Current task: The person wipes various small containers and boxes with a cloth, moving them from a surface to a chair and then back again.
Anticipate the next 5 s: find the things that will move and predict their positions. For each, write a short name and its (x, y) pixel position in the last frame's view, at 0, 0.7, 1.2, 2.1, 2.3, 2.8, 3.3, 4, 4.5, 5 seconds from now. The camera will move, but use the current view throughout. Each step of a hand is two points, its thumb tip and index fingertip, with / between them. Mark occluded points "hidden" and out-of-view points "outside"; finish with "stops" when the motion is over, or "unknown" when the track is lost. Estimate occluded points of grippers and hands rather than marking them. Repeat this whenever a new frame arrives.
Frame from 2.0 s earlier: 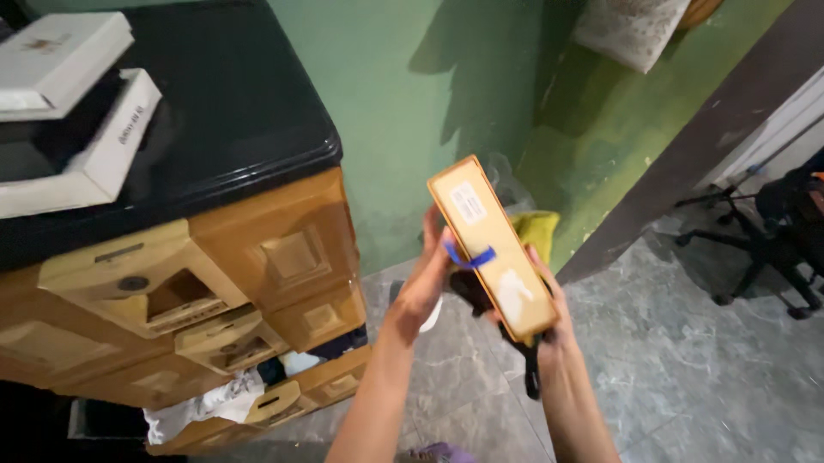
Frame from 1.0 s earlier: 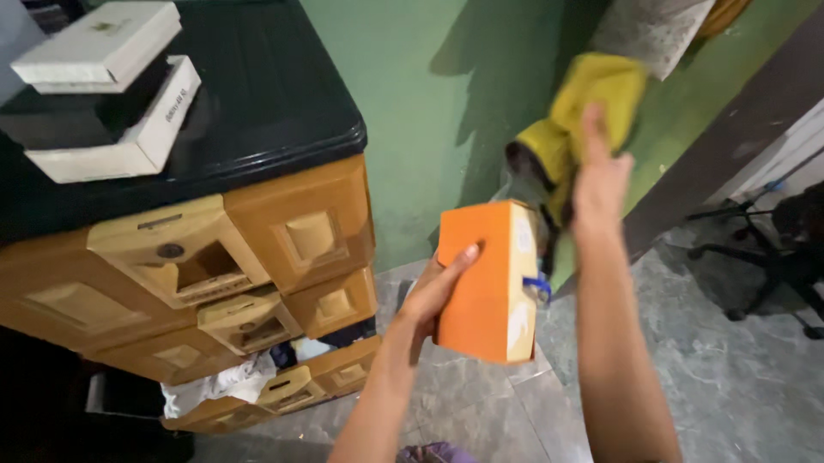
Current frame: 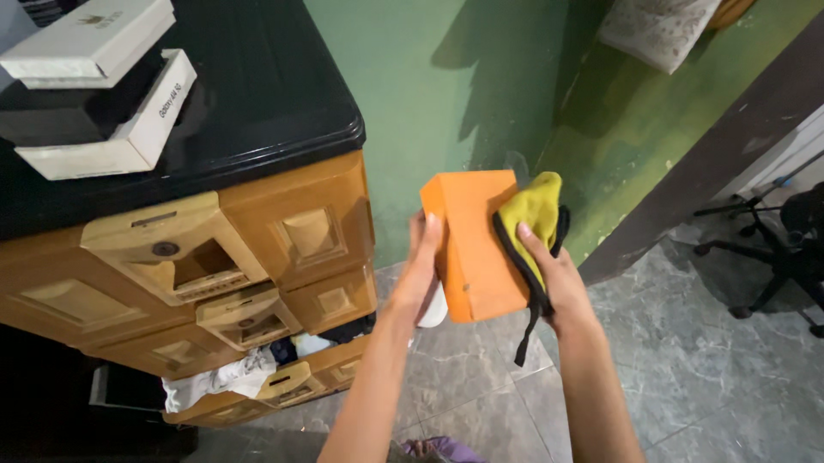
orange Louis Vuitton box: (474, 244) (467, 209) (454, 266) (478, 309) (469, 287) (483, 240) (488, 271) (509, 274) (480, 303) (489, 211)
yellow and grey cloth: (533, 229) (447, 278) (463, 240) (466, 216) (542, 199) (571, 233) (565, 263) (518, 164) (477, 210) (468, 247)
left hand: (438, 221)/(435, 204) (413, 258)/(446, 236) (425, 255)/(454, 237) (454, 253)/(481, 255) (454, 255)/(479, 257) (465, 225)/(438, 196) (468, 237)/(470, 241) (518, 277)/(483, 216) (481, 234)/(469, 213) (468, 236)/(453, 209)
right hand: (519, 229)/(510, 225) (410, 296)/(434, 234) (477, 239)/(497, 227) (467, 219)/(491, 192) (552, 182)/(540, 173) (520, 269)/(521, 247) (518, 298)/(524, 288) (503, 174)/(524, 179) (493, 233)/(506, 193) (452, 279)/(476, 249)

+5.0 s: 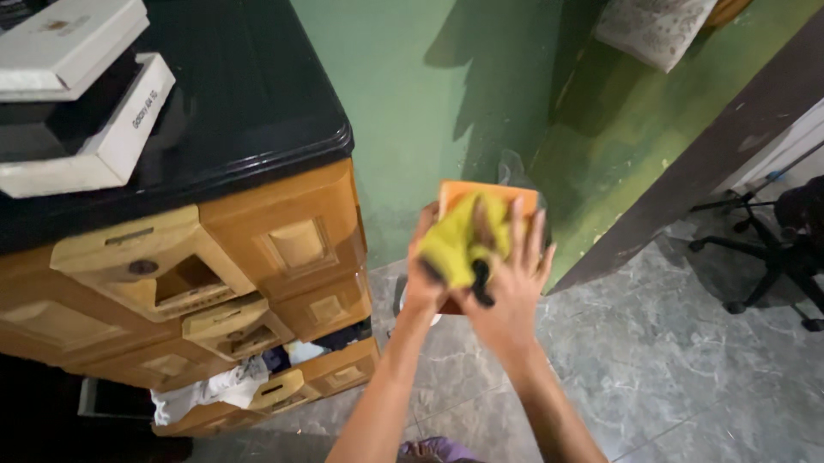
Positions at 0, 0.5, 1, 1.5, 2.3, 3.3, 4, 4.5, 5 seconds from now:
orange Louis Vuitton box: (487, 206) (479, 243) (497, 261) (525, 230) (502, 202) (469, 245) (480, 253) (511, 233) (496, 226)
yellow and grey cloth: (466, 242) (570, 222) (565, 183) (631, 196) (435, 231) (520, 151) (541, 193) (622, 143) (549, 162)
left hand: (466, 231)/(451, 204) (449, 217)/(447, 202) (473, 218)/(467, 202) (447, 239)/(444, 232) (441, 243)/(442, 218) (442, 264)/(434, 220) (432, 234)/(447, 228) (449, 235)/(475, 229) (468, 223)/(479, 215)
right hand: (449, 274)/(474, 244) (537, 235)/(544, 217) (532, 212)/(537, 198) (579, 220)/(609, 193) (415, 252)/(453, 200) (516, 159)/(531, 157) (554, 216)/(563, 156) (633, 179)/(563, 150) (548, 177)/(521, 175)

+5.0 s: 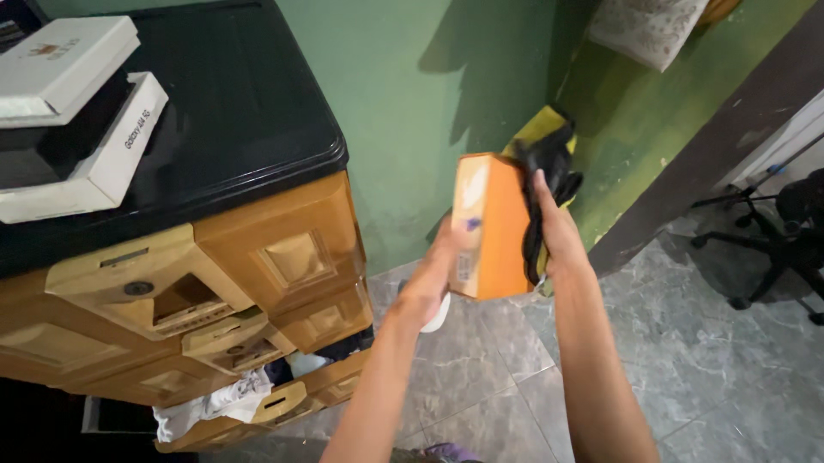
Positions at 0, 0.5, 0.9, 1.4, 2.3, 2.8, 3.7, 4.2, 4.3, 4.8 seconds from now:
orange Louis Vuitton box: (493, 226) (500, 211) (472, 225) (483, 244) (471, 262) (478, 239) (484, 274) (501, 271) (503, 239) (501, 202)
yellow and grey cloth: (547, 161) (461, 192) (529, 160) (606, 133) (527, 214) (561, 185) (536, 167) (573, 237) (559, 213) (472, 230)
left hand: (464, 224)/(476, 215) (460, 227)/(451, 201) (444, 215)/(436, 203) (457, 222)/(454, 209) (443, 222)/(461, 214) (443, 221)/(471, 218) (452, 239)/(477, 241) (480, 254)/(479, 203) (472, 222)/(461, 186) (444, 203)/(469, 187)
right hand: (546, 176)/(519, 174) (460, 246)/(482, 179) (508, 195)/(535, 169) (579, 133)/(594, 123) (532, 257)/(537, 214) (632, 206)/(593, 173) (555, 178)/(557, 158) (544, 284)/(550, 204) (535, 277)/(554, 187) (497, 286)/(471, 227)

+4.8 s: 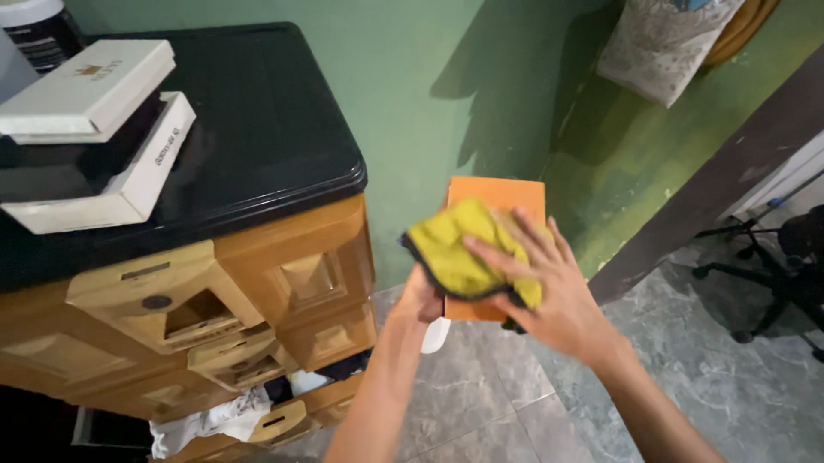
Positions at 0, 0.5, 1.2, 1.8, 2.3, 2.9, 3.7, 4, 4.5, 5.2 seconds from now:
orange Louis Vuitton box: (496, 225) (391, 164) outside outside outside (201, 1) outside stops
yellow and grey cloth: (470, 251) (531, 188) (415, 65) (319, 35) (279, 61) (307, 31) (370, 44) (359, 38) (320, 71) (411, 68)
white crown-logo box and black box stack: (90, 93) (90, 93) (90, 93) (90, 93) (90, 93) (90, 93) (90, 93) (90, 93) outside outside
left hand: (443, 229)/(466, 214) (368, 152)/(391, 138) outside (177, 18)/(134, 15) (176, 41)/outside (177, 73)/(182, 41) (283, 0)/outside outside outside (345, 34)/(345, 43)
right hand: (495, 305)/(470, 248) (511, 142)/(516, 139) outside outside (233, 2)/(240, 32) (250, 39)/(283, 21) (312, 33)/(328, 29) (283, 10)/(285, 25) (225, 5)/(255, 57) (345, 32)/(361, 52)

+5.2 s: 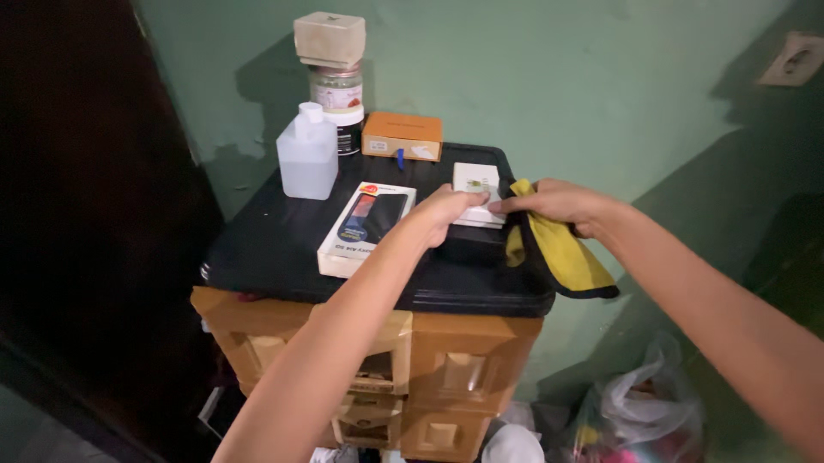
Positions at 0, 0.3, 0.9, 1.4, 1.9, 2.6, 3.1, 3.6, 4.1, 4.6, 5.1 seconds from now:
yellow and grey cloth: (554, 248) (585, 257) (604, 289) (604, 378) (712, 374) (719, 324) (672, 372) (675, 404) (756, 370) (573, 354) (581, 328)
white Galaxy phone box: (367, 226) (367, 226) (409, 216) (602, 285) (588, 330) (628, 368) (618, 388) (633, 389) (657, 402) (654, 359) (649, 344)
left hand: (489, 194)/(485, 196) (467, 180)/(424, 157) (421, 245)/(383, 172) (609, 357)/(574, 232) (572, 376)/(563, 333) (597, 412)/(597, 361) (590, 437)/(585, 378) (595, 434)/(591, 375) (580, 389)/(598, 395) (551, 358)/(571, 349) (572, 379)/(559, 340)
right hand: (493, 208)/(504, 220) (505, 212)/(545, 228) (567, 234)/(590, 222) (615, 294)/(601, 284) (721, 333)/(727, 328) (750, 279)/(755, 275) (668, 295)/(685, 311) (720, 344)/(719, 352) outside/(797, 335) (561, 363)/(567, 334) (559, 369)/(578, 337)

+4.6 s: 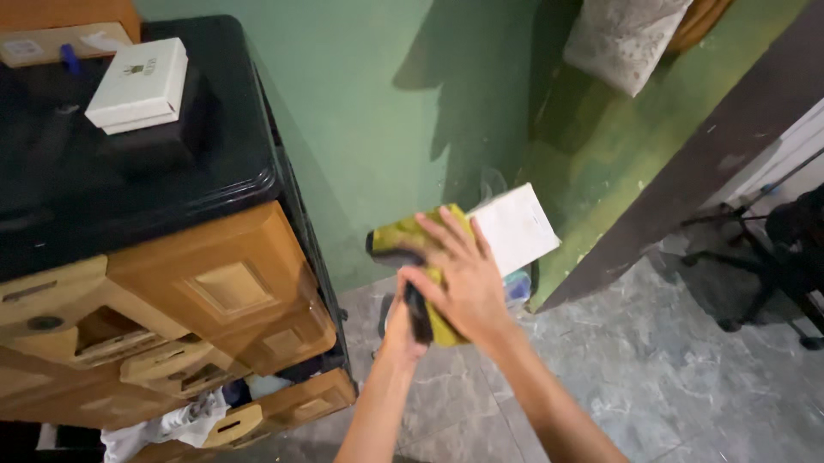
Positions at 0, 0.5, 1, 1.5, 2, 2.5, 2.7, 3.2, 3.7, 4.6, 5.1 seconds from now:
yellow and grey cloth: (422, 257) (427, 228) (562, 227) (550, 237) (541, 241) (573, 225) (470, 244) (527, 200) (510, 208) (408, 286) (443, 230)
white Galaxy phone box: (502, 237) (499, 222) (455, 251) (478, 250) (466, 252) (468, 265) (422, 231) (420, 241) (432, 250) (475, 221) (396, 243)
left hand: (412, 261)/(435, 243) (437, 273)/(424, 237) (440, 304)/(431, 253) (448, 300)/(446, 245) (370, 242)/(428, 238) (409, 282)/(420, 240) (405, 267)/(399, 226) (398, 295)/(374, 233) (411, 302)/(392, 240) (413, 285)/(408, 248) (395, 268)/(395, 237)
right hand: (412, 270)/(414, 238) (413, 275)/(424, 239) (599, 189)/(583, 188) (584, 194)/(559, 194) (556, 270)/(554, 224) (612, 160)/(585, 176) (503, 203)/(511, 188) (547, 157)/(548, 155) (533, 162)/(543, 159) (393, 284)/(402, 260) (474, 198)/(478, 191)

